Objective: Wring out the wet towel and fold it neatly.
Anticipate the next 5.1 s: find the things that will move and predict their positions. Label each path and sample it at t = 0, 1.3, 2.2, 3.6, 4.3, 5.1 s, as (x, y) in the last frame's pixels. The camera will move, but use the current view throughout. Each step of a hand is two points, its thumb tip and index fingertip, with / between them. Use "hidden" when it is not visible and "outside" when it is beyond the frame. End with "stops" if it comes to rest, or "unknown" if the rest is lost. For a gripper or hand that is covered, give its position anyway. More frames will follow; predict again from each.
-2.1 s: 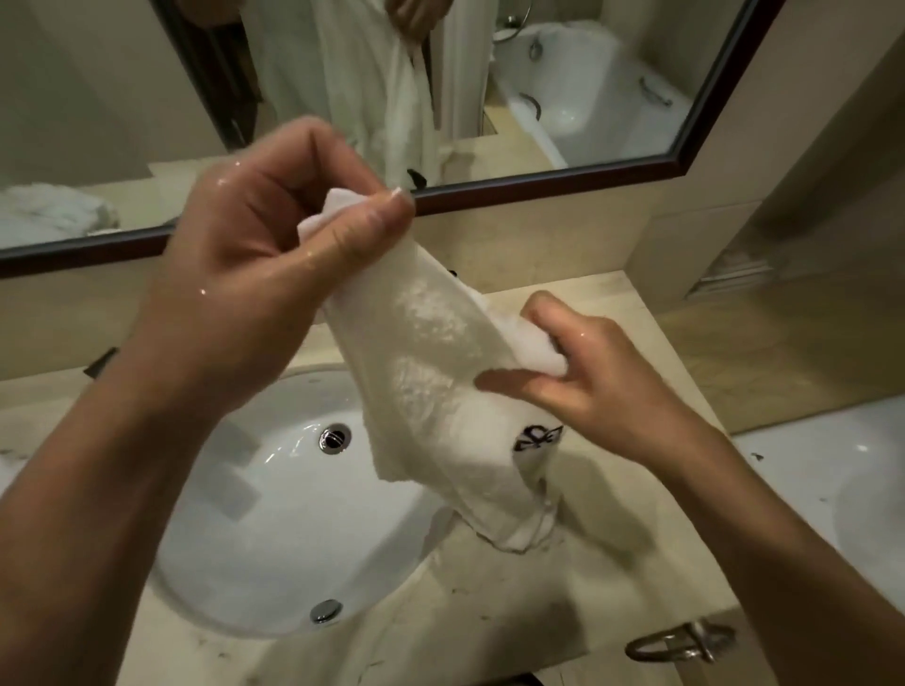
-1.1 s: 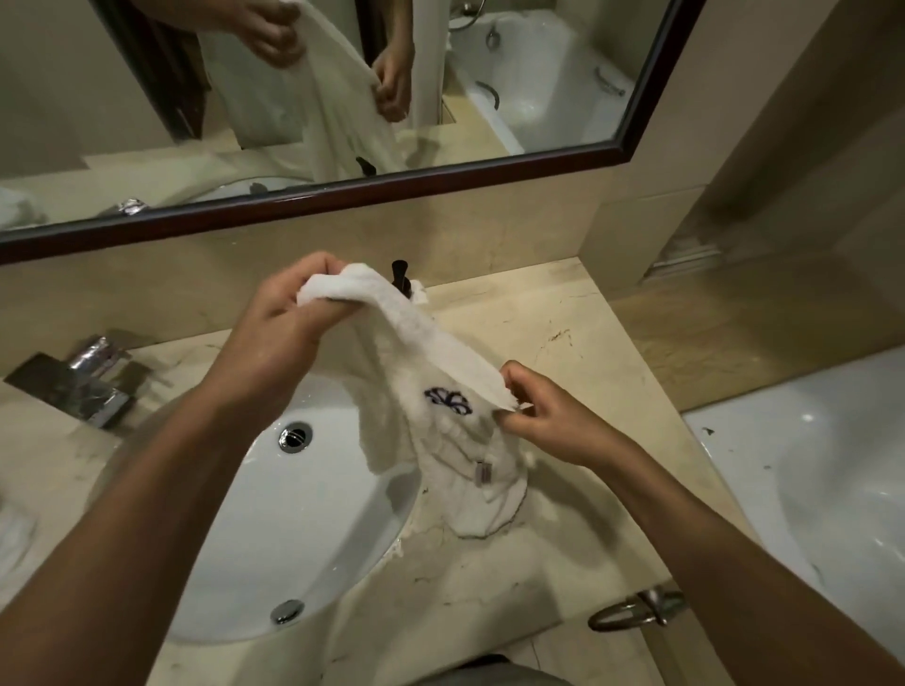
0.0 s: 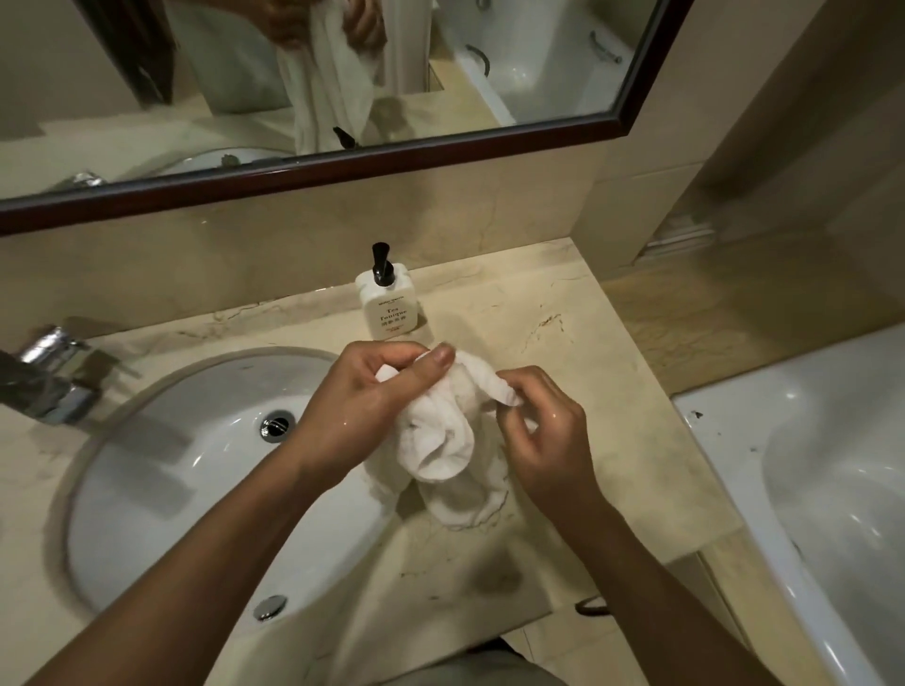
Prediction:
white towel with dark logo: (445, 431) (413, 436) (441, 455) (438, 360) (441, 339) (436, 284)
left hand: (447, 349)/(451, 392) (384, 364)/(366, 328) (444, 362)/(431, 393) (265, 288)/(273, 289) (293, 239)/(283, 231) (221, 152)/(212, 133)
right hand: (511, 395)/(490, 384) (472, 411)/(469, 409) (503, 424)/(487, 421) (669, 225)/(667, 231) (633, 233)/(656, 242) (657, 213)/(633, 203)

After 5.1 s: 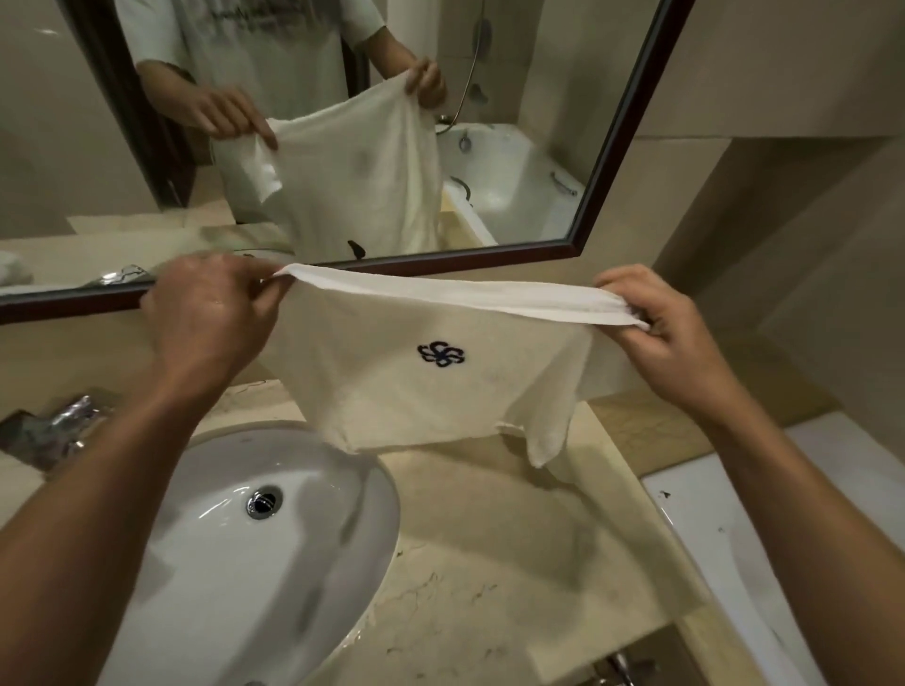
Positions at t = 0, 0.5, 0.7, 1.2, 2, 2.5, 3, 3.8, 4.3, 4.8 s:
white towel with dark logo: (438, 361) (460, 434) (454, 460) (419, 465) (393, 431) (436, 441) (443, 451) (446, 421) (430, 351) (458, 383)
left hand: (290, 265)/(281, 251) (296, 261)/(316, 282) (362, 305)/(342, 289) (351, 340)/(384, 292) (392, 331)/(422, 291) (365, 386)/(377, 390) (389, 412)/(394, 399) (359, 329)/(357, 324) (354, 299)/(369, 306) (419, 329)/(438, 322)
right hand: (594, 315)/(578, 308) (547, 363)/(519, 350) (472, 422)/(421, 414) (428, 414)/(407, 406) (431, 338)/(418, 339) (451, 357)/(445, 354) (493, 372)/(498, 365) (481, 344)/(510, 345) (519, 272)/(509, 269) unknown

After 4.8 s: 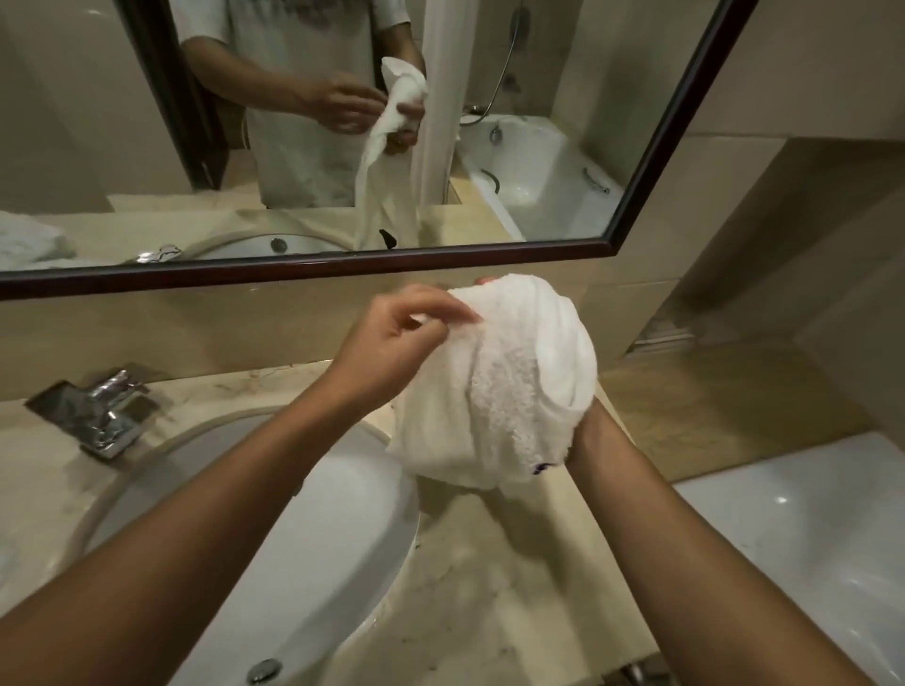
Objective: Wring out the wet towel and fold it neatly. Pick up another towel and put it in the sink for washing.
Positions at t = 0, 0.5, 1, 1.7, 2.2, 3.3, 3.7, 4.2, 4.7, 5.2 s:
white towel with dark logo: (495, 382) (482, 408) (484, 382) (518, 297) (505, 417) (489, 420) (492, 401) (494, 382) (516, 380) (516, 380)
left hand: (459, 325)/(478, 318) (453, 337)/(467, 336) (441, 328)/(444, 306) (492, 237)/(495, 213) (490, 449)/(491, 438) (488, 427)/(471, 397) (490, 397)/(473, 373) (487, 392)/(476, 375) (344, 446)/(349, 436) outside

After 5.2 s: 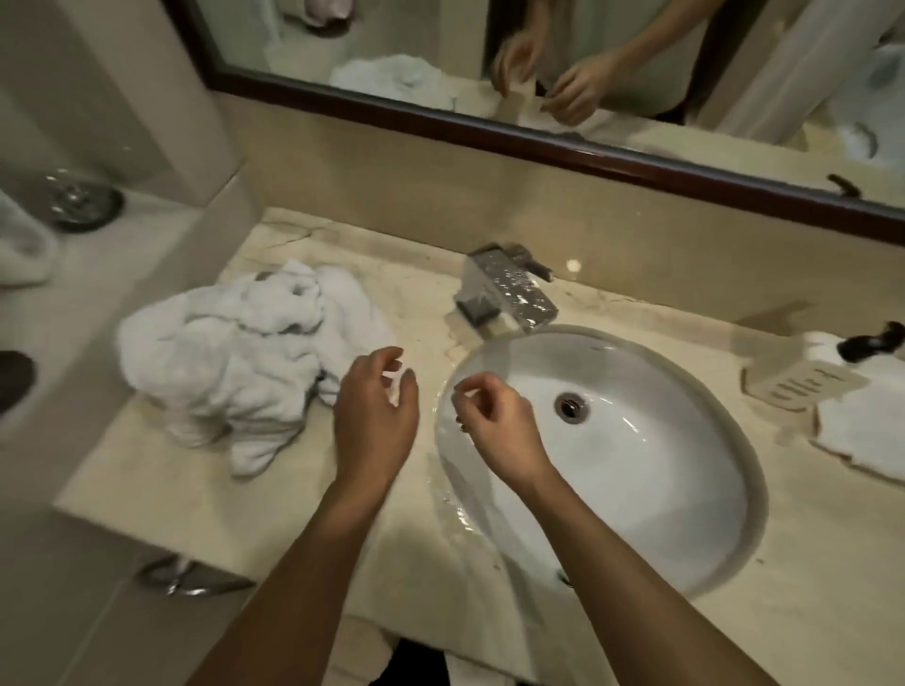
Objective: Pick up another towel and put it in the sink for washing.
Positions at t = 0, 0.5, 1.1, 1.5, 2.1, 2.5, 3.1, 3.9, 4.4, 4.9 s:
white terry towel: (226, 347) (293, 330) (303, 331) (361, 337) (352, 354) (299, 352) (482, 341) (558, 401) (543, 465) (565, 505)
left hand: (403, 370)/(401, 351) (265, 361)/(189, 340) (246, 360)/(240, 365) (306, 352)/(278, 316) (269, 412)/(278, 354) (248, 424)/(175, 402) (419, 442)/(395, 390) (531, 383)/(545, 344) (495, 430)/(519, 417) (539, 436)/(562, 444)
right hand: (455, 397)/(453, 398) (284, 378)/(310, 349) (259, 374)/(256, 406) (371, 301)/(357, 304) (289, 331)/(273, 381) (165, 347)/(156, 323) (491, 276)/(420, 259) (825, 376)/(749, 363) (730, 450)/(734, 437) (733, 487)/(711, 477)

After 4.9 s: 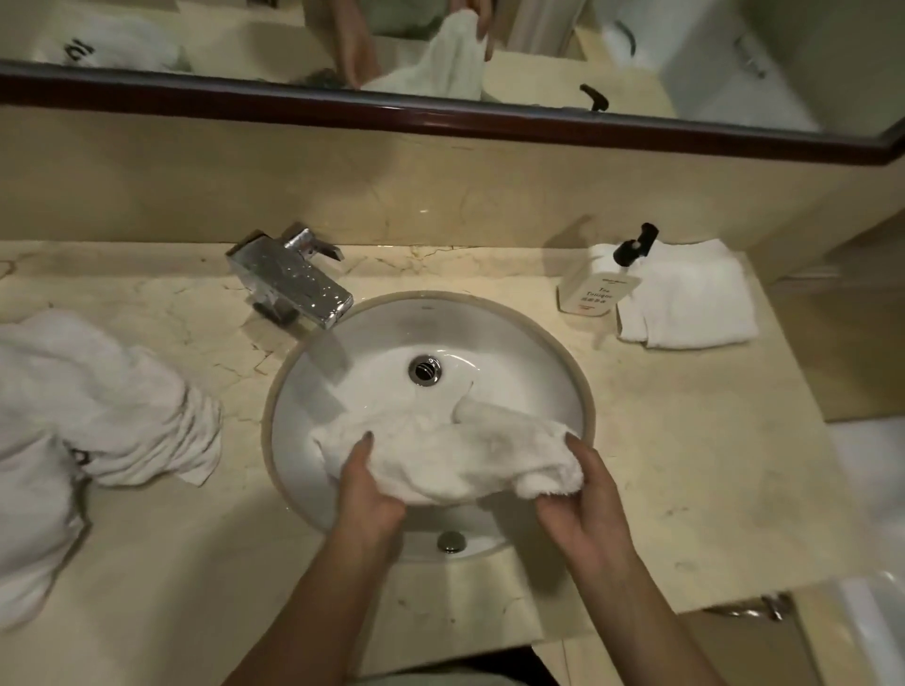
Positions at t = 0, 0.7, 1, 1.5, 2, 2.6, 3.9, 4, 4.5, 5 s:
white terry towel: (455, 453) (496, 379) (559, 363) (607, 335) (611, 327) (612, 332) (397, 381) (370, 386) (371, 389) (391, 390)
left hand: (377, 428)/(406, 424) (513, 335)/(509, 338) (591, 321)/(582, 344) (597, 277)/(613, 277) (602, 266)/(626, 267) (607, 272)/(630, 270) (374, 382)/(399, 375) (380, 388)/(408, 389) (360, 365)/(373, 383) (296, 413)/(314, 407)
right hand: (544, 426)/(528, 420) (594, 400)/(563, 390) (614, 395)/(598, 393) (662, 199)/(638, 205) (632, 217)/(600, 237) (646, 217)/(619, 208) (386, 391)/(373, 398) (375, 368)/(352, 392) (383, 378)/(358, 397) (471, 329)/(435, 333)

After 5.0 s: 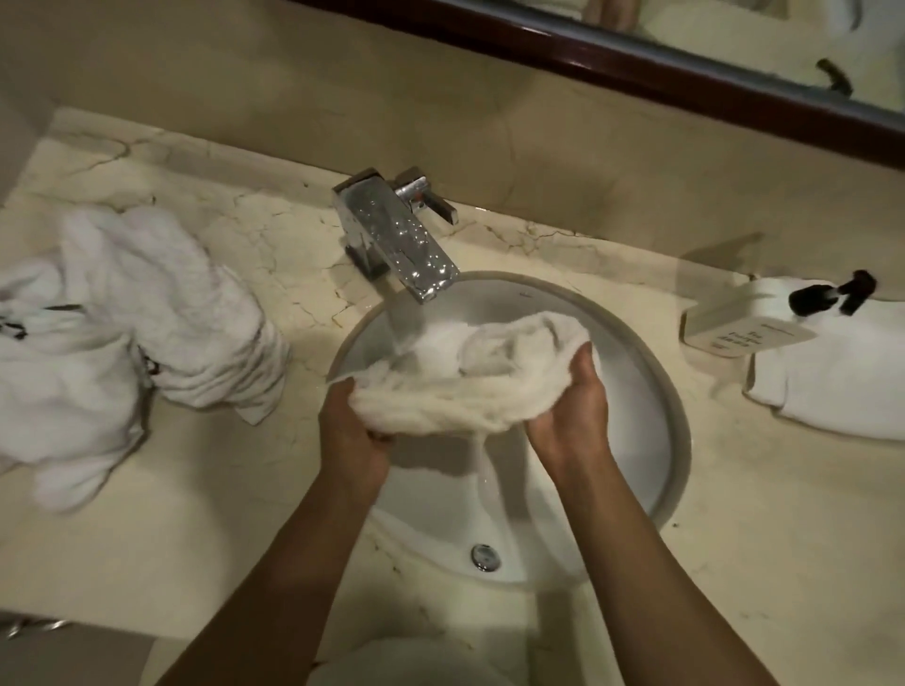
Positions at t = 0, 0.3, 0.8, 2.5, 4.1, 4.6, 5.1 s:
white terry towel: (467, 382) (452, 380) (453, 367) (417, 378) (434, 362) (431, 365) (442, 358)
left hand: (362, 377)/(380, 373) (443, 377)/(452, 378) (437, 339)/(432, 366) (405, 385)/(406, 379) (396, 312)/(403, 321) (386, 304)/(390, 327) (405, 310)/(414, 311)
right hand: (578, 341)/(532, 332) (451, 369)/(415, 382) (450, 366)/(426, 375) (427, 382)/(417, 375) (457, 206)/(483, 248) (442, 195)/(463, 249) (451, 204)/(477, 248)

